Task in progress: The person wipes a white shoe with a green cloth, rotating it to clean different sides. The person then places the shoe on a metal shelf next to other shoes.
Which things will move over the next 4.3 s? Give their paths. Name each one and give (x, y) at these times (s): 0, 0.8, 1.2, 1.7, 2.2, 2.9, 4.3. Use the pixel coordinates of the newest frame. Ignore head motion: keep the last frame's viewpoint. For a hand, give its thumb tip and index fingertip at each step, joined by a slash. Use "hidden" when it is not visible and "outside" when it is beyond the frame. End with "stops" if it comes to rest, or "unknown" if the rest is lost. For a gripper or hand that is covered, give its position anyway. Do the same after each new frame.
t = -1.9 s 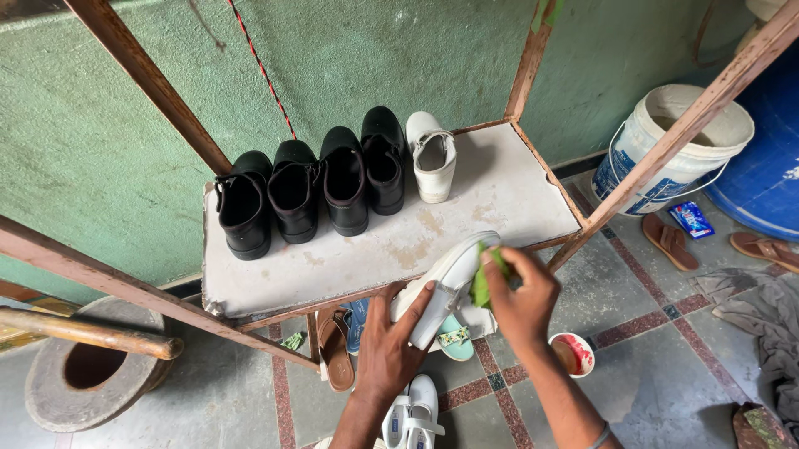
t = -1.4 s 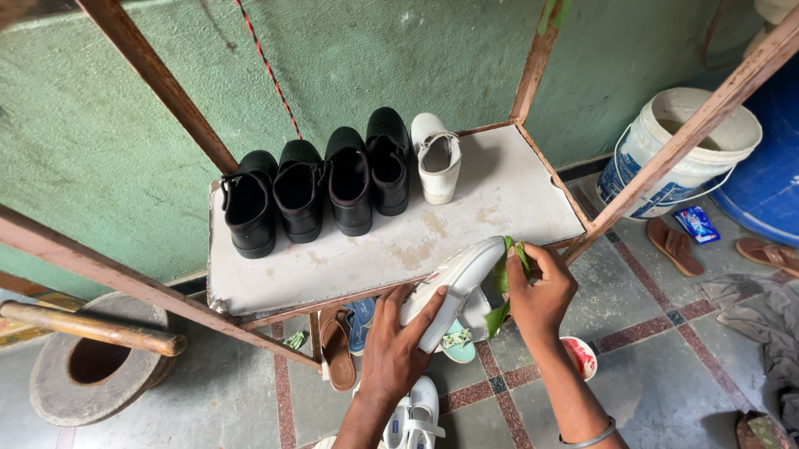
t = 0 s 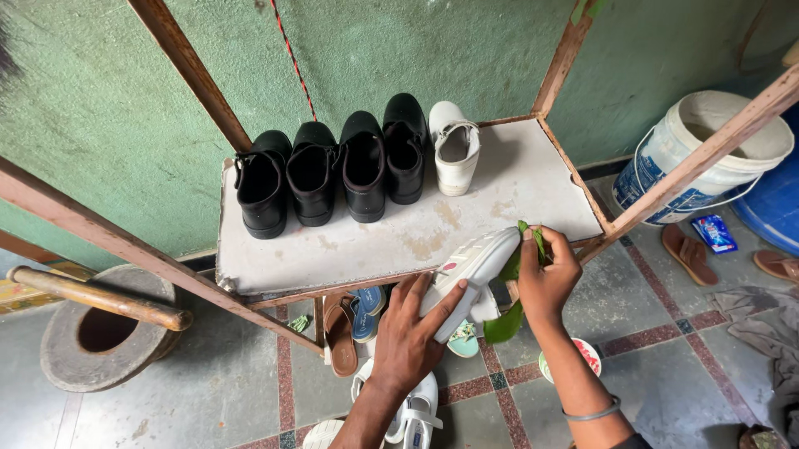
white strap shoe: (469, 277) (476, 279) (471, 279) (468, 273) (472, 274) (473, 277) (485, 272)
green cloth: (516, 272) (524, 260) (520, 258) (489, 283) (501, 288) (519, 274) (544, 274)
left hand: (441, 327)/(465, 283) (447, 325)/(468, 282) (448, 324)/(470, 288) (445, 333)/(460, 279) (447, 325)/(438, 268) (450, 330)/(438, 273) (446, 335)/(458, 278)
right hand: (528, 235)/(531, 230) (524, 248)/(525, 243) (518, 250)/(523, 241) (486, 273)/(492, 261) (510, 264)/(516, 257) (524, 256)/(531, 249) (552, 240)/(555, 234)

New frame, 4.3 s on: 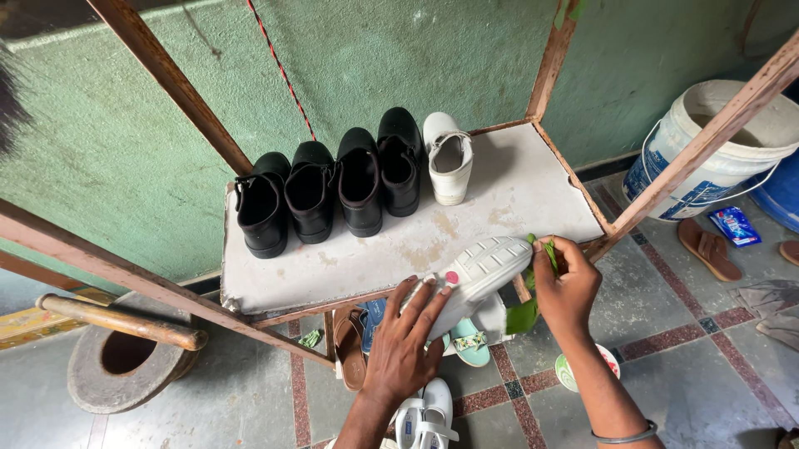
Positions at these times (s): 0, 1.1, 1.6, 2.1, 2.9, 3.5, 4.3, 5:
green cloth: (532, 279) (526, 285) (507, 273) (475, 303) (508, 292) (457, 321) (443, 331) (430, 336)
left hand: (437, 344)/(444, 287) (428, 330)/(450, 284) (433, 329)/(453, 282) (441, 334)/(430, 278) (445, 336)/(443, 281) (442, 333)/(423, 283) (438, 327)/(426, 279) (441, 325)/(425, 276)
right hand: (538, 244)/(541, 238) (531, 250)/(531, 246) (494, 274)/(498, 261) (467, 292)/(473, 282) (503, 267)/(506, 259) (456, 302)/(460, 291) (449, 309)/(451, 300) (443, 312)/(443, 304)

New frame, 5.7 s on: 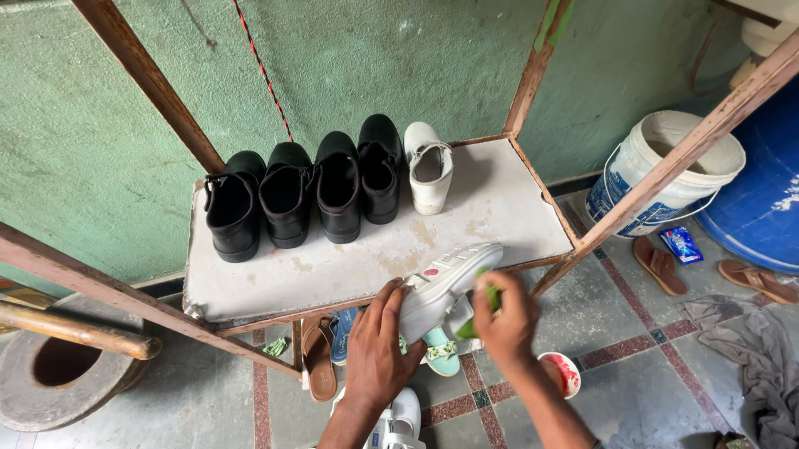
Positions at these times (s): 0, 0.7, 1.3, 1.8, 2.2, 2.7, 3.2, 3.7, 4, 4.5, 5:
white strap shoe: (446, 286) (447, 282) (444, 273) (441, 277) (443, 282) (449, 279) (451, 277) (445, 277) (450, 272) (445, 262) (445, 267)
green cloth: (484, 302) (486, 295) (437, 320) (462, 309) (487, 293) (501, 274) (420, 336) (451, 313) (447, 315) (426, 310) (427, 307)
left hand: (418, 346)/(399, 284) (424, 347)/(404, 282) (424, 340)/(397, 279) (423, 348)/(401, 282) (422, 346)/(406, 281) (419, 343)/(408, 281) (416, 343)/(407, 277) (423, 339)/(398, 277) (421, 326)/(404, 280) (435, 329)/(418, 291) (421, 331)/(420, 304)
right hand: (478, 283)/(484, 276) (481, 272)/(485, 265) (435, 305)/(436, 291) (457, 288)/(458, 280) (483, 268)/(486, 263) (494, 263)/(499, 257) (423, 318)/(425, 311) (442, 298)/(445, 290) (439, 301)/(442, 295) (432, 300)/(433, 284) (455, 286)/(458, 256)

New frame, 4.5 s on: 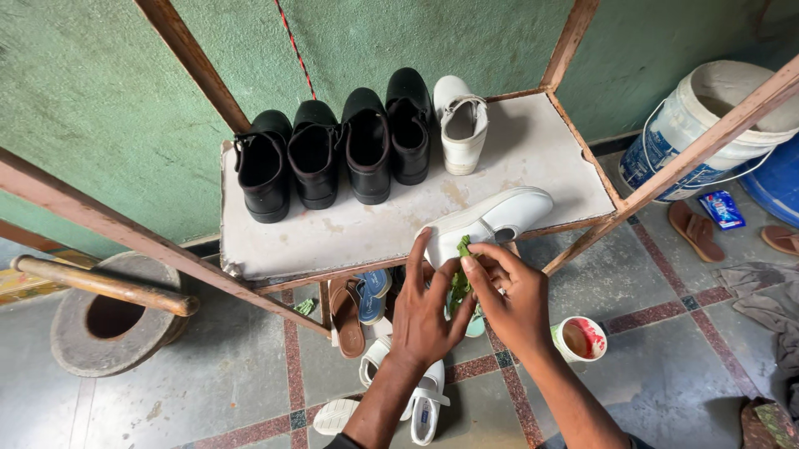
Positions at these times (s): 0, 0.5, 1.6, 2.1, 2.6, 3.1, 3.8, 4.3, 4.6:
white strap shoe: (482, 226) (481, 231) (455, 263) (437, 251) (444, 255) (448, 266) (443, 262) (438, 256) (443, 275)
green cloth: (461, 274) (461, 272) (436, 269) (434, 271) (444, 266) (412, 264) (396, 247) (459, 277) (432, 272)
left hand: (469, 294)/(452, 255) (453, 296)/(453, 269) (447, 291)/(441, 266) (454, 291)/(454, 272) (443, 281)/(443, 258) (403, 265)/(404, 244) (403, 259)/(401, 242) (454, 286)/(454, 266) (425, 273)/(424, 247)
right hand: (468, 265)/(468, 248) (494, 251)/(500, 219) (468, 294)/(475, 241) (466, 286)/(468, 246) (462, 291)/(467, 249) (457, 293)/(463, 254) (456, 291)/(462, 253) (453, 291)/(460, 246) (442, 306)/(453, 259)

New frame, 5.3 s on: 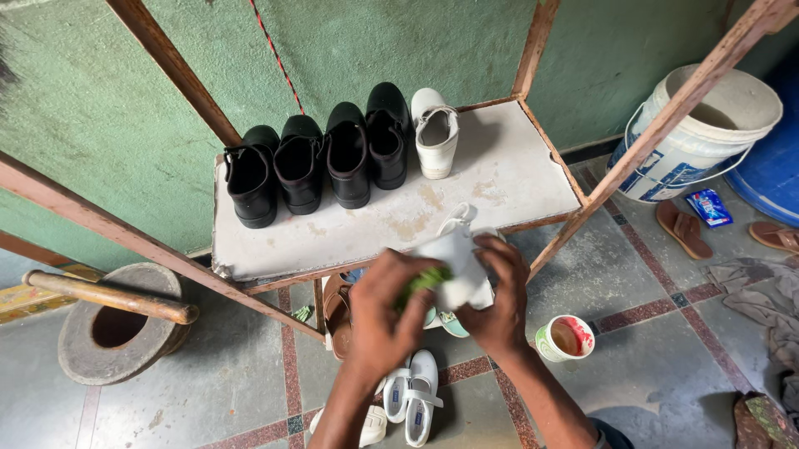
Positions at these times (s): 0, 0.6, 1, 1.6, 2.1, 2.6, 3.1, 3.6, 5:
white strap shoe: (457, 267) (467, 275) (474, 261) (469, 246) (461, 235) (482, 163) (481, 143) (463, 135) (463, 135)
green cloth: (426, 282) (420, 280) (423, 278) (453, 283) (455, 274) (374, 251) (362, 257) (362, 254) (375, 268)
left hand: (426, 291)/(436, 268) (432, 287)/(438, 258) (421, 284)/(419, 261) (450, 290)/(459, 249) (438, 297)/(462, 250) (361, 270)/(378, 236) (346, 271)/(356, 244) (350, 270)/(357, 245) (365, 278)/(373, 261)
right hand: (444, 288)/(478, 249) (462, 289)/(466, 253) (470, 280)/(475, 254) (461, 280)/(493, 238) (476, 254)/(510, 241) (478, 196)/(511, 181) (475, 181)/(507, 169) (481, 180)/(497, 190) (473, 209)/(488, 192)

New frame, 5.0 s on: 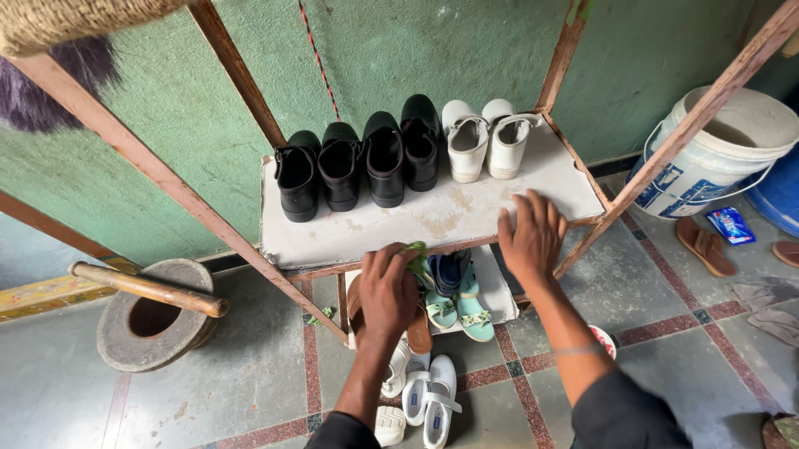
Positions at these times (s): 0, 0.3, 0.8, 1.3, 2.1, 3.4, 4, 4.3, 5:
green cloth: (415, 258) (451, 270) (453, 270) (467, 240) (484, 263) (512, 234) (484, 233) (490, 234) (481, 242)
white strap shoe: (396, 369) (396, 369) (396, 369) (397, 296) (443, 335) (452, 230) stops
left hand: (404, 267)/(413, 251) (440, 277)/(442, 256) (427, 253)/(437, 237) (407, 305)/(396, 304) (436, 351)/(408, 339) (444, 269)/(411, 226) stops
right hand: (503, 211)/(518, 195) (470, 268)/(477, 246) (456, 256)/(448, 264) (465, 239)/(461, 244) (480, 263)/(475, 269) (505, 242)/(512, 220) (485, 248)/(487, 220) (494, 246)/(494, 223) (477, 249)/(484, 233)

